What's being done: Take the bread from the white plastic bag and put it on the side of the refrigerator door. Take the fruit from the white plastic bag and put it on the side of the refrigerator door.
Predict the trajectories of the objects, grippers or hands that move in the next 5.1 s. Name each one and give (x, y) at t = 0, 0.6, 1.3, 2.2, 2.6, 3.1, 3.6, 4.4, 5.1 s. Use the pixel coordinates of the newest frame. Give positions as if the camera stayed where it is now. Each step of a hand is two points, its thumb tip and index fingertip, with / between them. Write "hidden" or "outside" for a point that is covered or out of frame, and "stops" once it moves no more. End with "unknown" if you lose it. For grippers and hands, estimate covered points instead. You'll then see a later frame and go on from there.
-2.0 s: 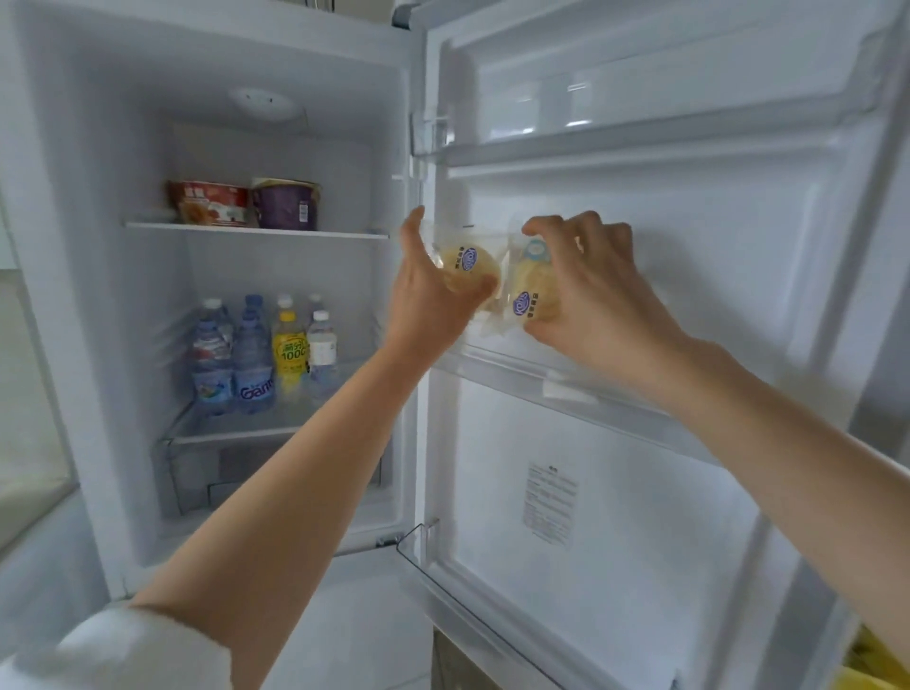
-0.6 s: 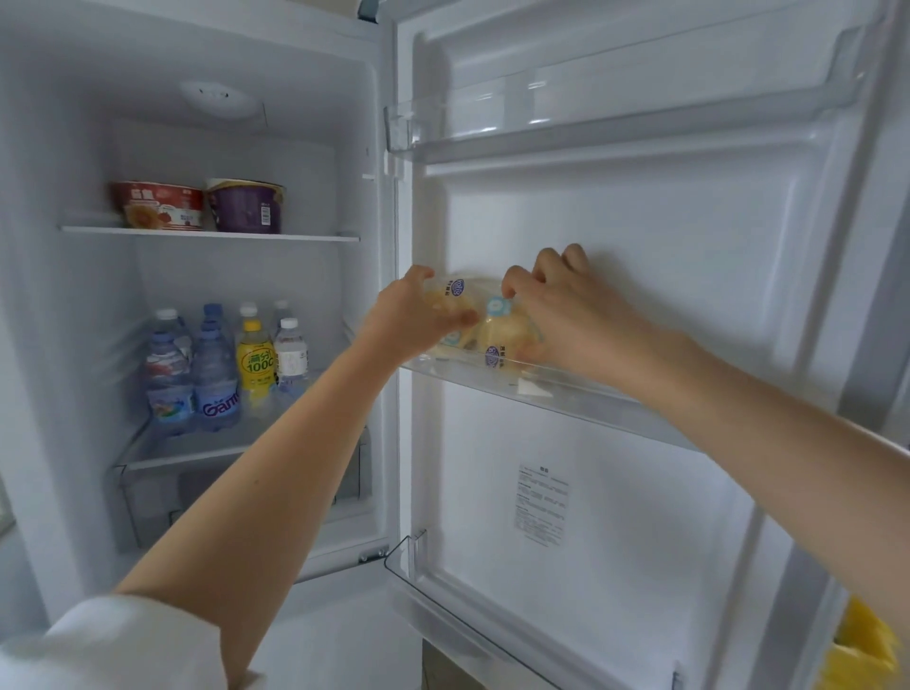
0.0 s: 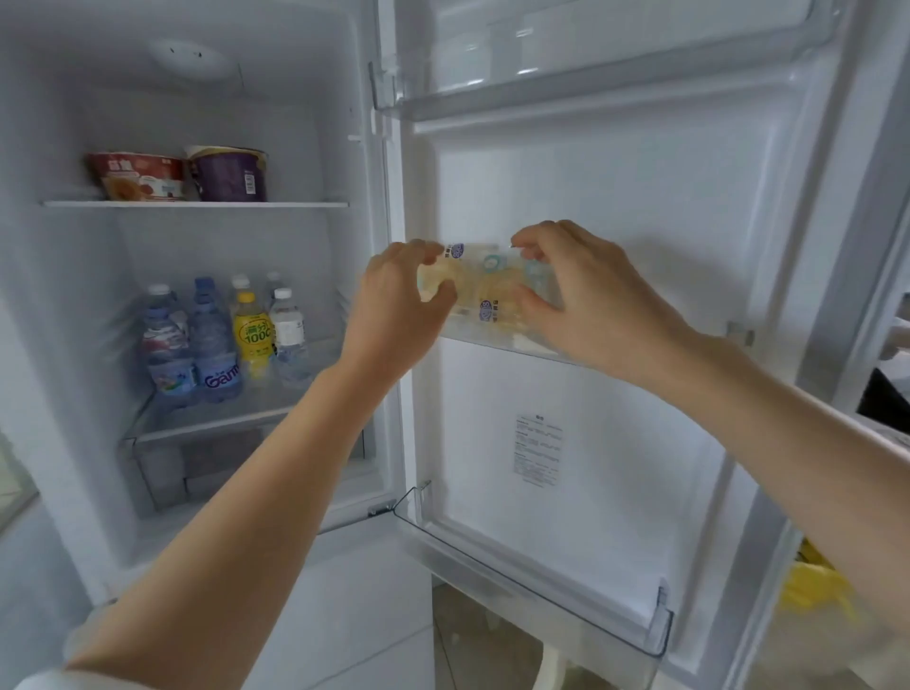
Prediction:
wrapped yellow bread bun: (446, 282) (466, 315) hidden hidden hidden hidden hidden hidden hidden
wrapped yellow bread bun: (502, 292) (522, 319) hidden hidden hidden hidden hidden hidden hidden
small round yellow fruit: hidden hidden (647, 419) (647, 419) (647, 419) (647, 419) (647, 419) (653, 423) (671, 406)
round yellow fruit with dark stem: hidden hidden (671, 422) (671, 422) (671, 422) (671, 422) (671, 422) (671, 425) (688, 408)
left hand: (446, 280)/(441, 249) (607, 554)/(614, 515) outside (838, 573)/(836, 570) (764, 500)/(762, 496) (703, 427)/(696, 427) (667, 412)/(657, 408) (648, 433)/(647, 419) (677, 411)/(662, 394)
right hand: (515, 285)/(516, 238) (673, 590)/(664, 524) outside outside/(904, 578) (826, 504)/(813, 497) (743, 423)/(732, 419) (683, 405)/(676, 402) (674, 425)/(667, 420) (692, 416)/(681, 401)

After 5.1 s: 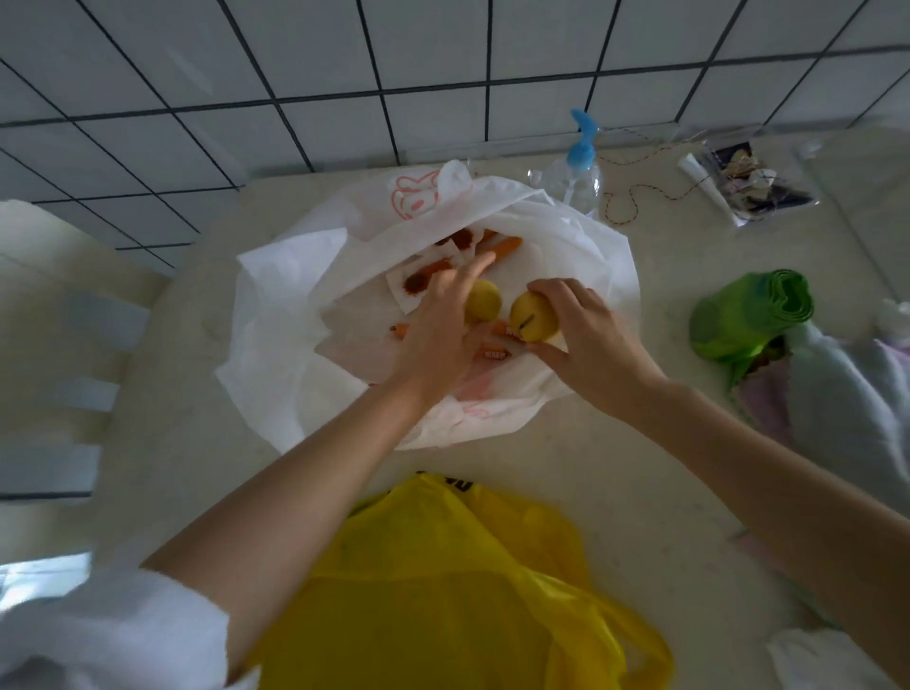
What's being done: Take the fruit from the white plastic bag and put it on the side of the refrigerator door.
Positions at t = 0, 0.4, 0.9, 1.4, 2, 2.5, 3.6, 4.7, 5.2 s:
small round yellow fruit: (482, 300) (279, 528) outside hidden hidden hidden outside hidden outside
round yellow fruit with dark stem: (533, 316) (390, 536) outside outside hidden hidden hidden outside outside
left hand: (498, 315)/(487, 251) (307, 547)/(259, 487) outside unknown
right hand: (523, 346)/(533, 286) (372, 583)/(380, 490) outside unknown

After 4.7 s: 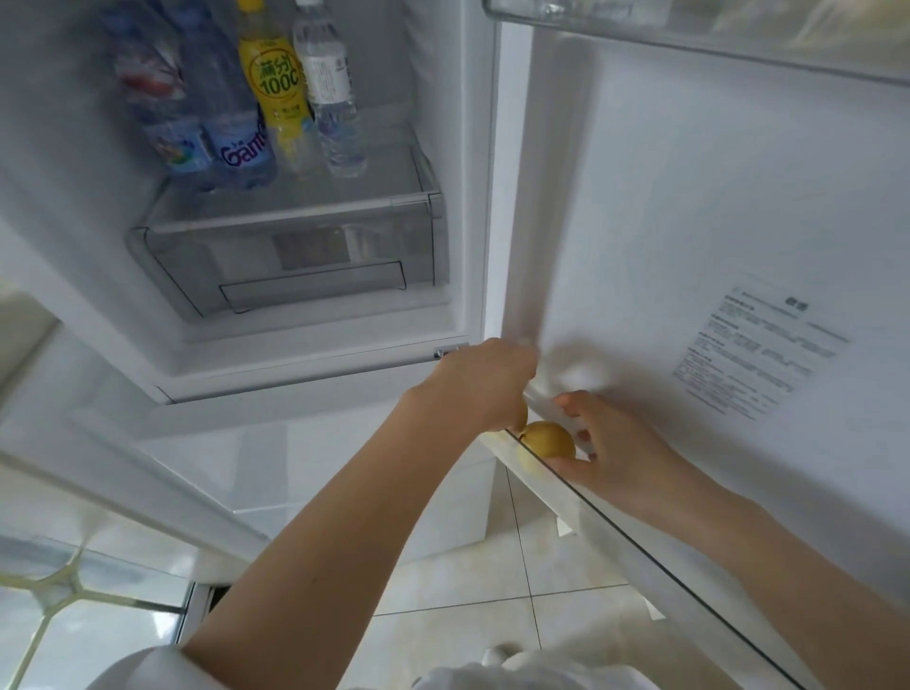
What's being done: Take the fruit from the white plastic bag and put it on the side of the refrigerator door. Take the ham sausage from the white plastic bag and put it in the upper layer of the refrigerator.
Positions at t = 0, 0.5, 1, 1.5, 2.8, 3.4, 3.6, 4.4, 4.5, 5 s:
left hand: (511, 412)/(530, 368) (495, 421)/(509, 399) outside outside outside outside outside (816, 268)/(815, 255) (802, 270)/(801, 255) (813, 265)/(792, 245)
right hand: (540, 454)/(549, 397) (571, 474)/(566, 425) outside outside outside outside outside (867, 298)/(847, 272) (856, 299)/(833, 269) (841, 299)/(805, 250)

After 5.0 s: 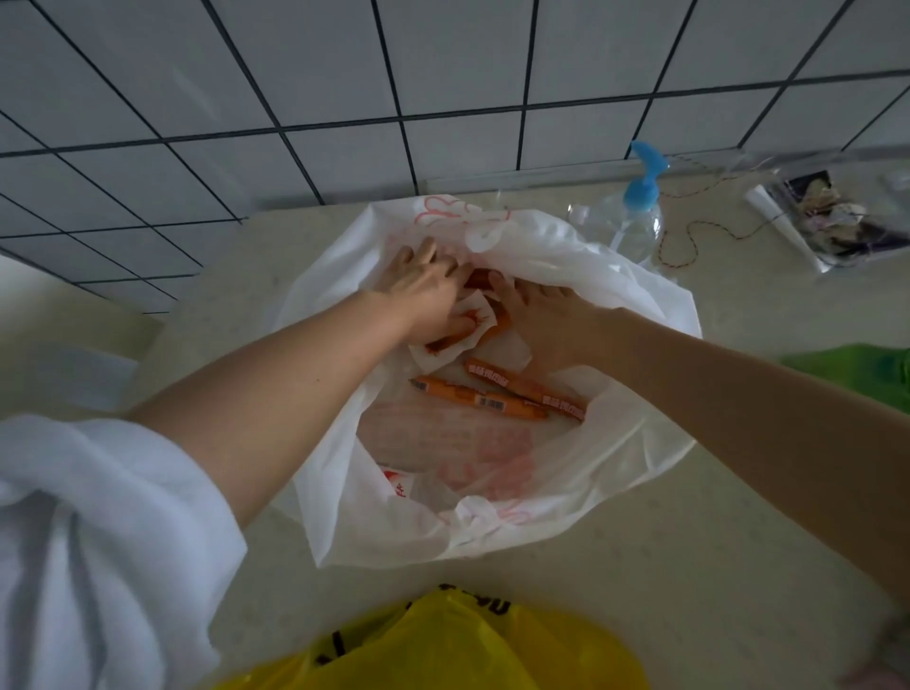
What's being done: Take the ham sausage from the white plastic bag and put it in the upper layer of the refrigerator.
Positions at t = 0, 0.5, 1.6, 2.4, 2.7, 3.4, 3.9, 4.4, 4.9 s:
white and yellow sausage packets: (459, 319) (456, 337) (431, 340) (154, 684) outside hidden hidden hidden hidden
bunch of orange ham sausages: (505, 388) (497, 388) (506, 384) (376, 556) outside hidden hidden hidden hidden
left hand: (476, 315)/(473, 255) (453, 360)/(450, 309) (438, 375)/(425, 340) outside/(165, 658) outside unknown
right hand: (513, 392)/(495, 271) (484, 420)/(486, 299) (528, 394)/(513, 366) (390, 649)/(385, 593) outside unknown

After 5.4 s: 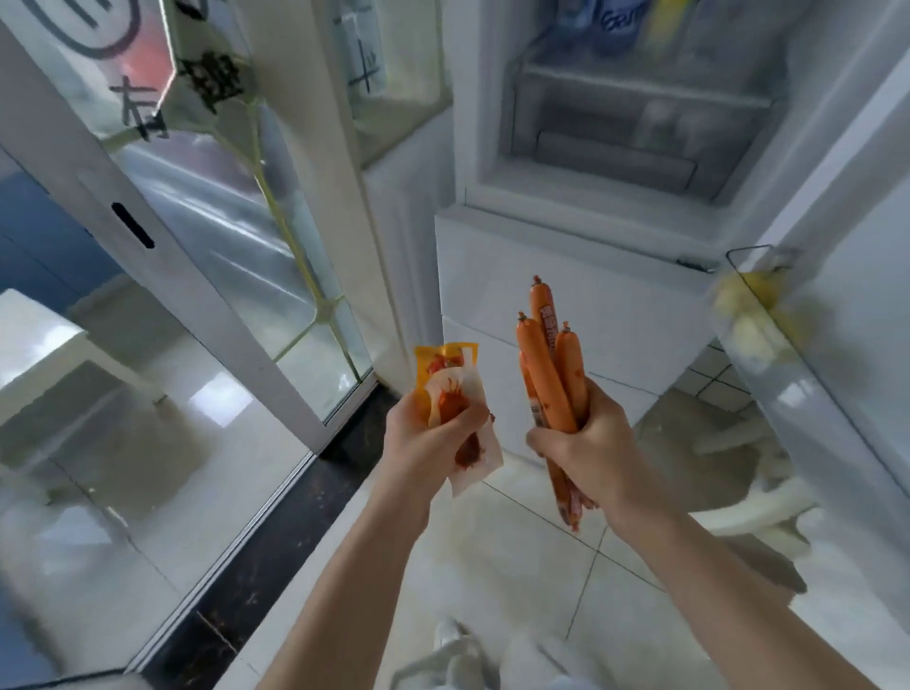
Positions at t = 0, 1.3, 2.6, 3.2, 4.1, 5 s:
white and yellow sausage packets: (455, 414) outside outside outside outside outside
bunch of orange ham sausages: (555, 391) outside outside outside stops
left hand: (485, 412)/(469, 392) outside outside outside outside outside
right hand: (527, 435)/(535, 404) outside outside outside outside outside

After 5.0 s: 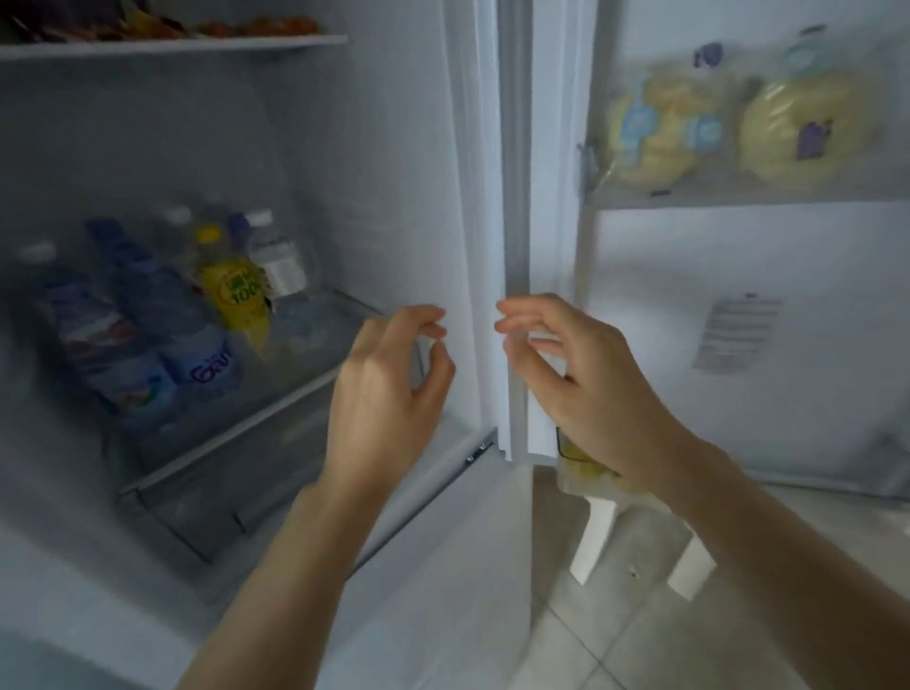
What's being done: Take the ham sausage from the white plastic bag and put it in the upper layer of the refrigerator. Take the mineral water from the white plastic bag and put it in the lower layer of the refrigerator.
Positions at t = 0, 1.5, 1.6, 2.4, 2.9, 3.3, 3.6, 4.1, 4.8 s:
left hand: (433, 344)/(440, 318) outside outside outside (857, 365)/(855, 362) (781, 325)/(770, 322) (745, 309)/(730, 302) (687, 297)/(680, 295) (596, 300)/(579, 288)
right hand: (507, 342)/(497, 309) outside outside outside outside/(901, 330) (823, 300)/(809, 298) (774, 284)/(761, 284) (700, 264)/(688, 261) (625, 280)/(609, 276)

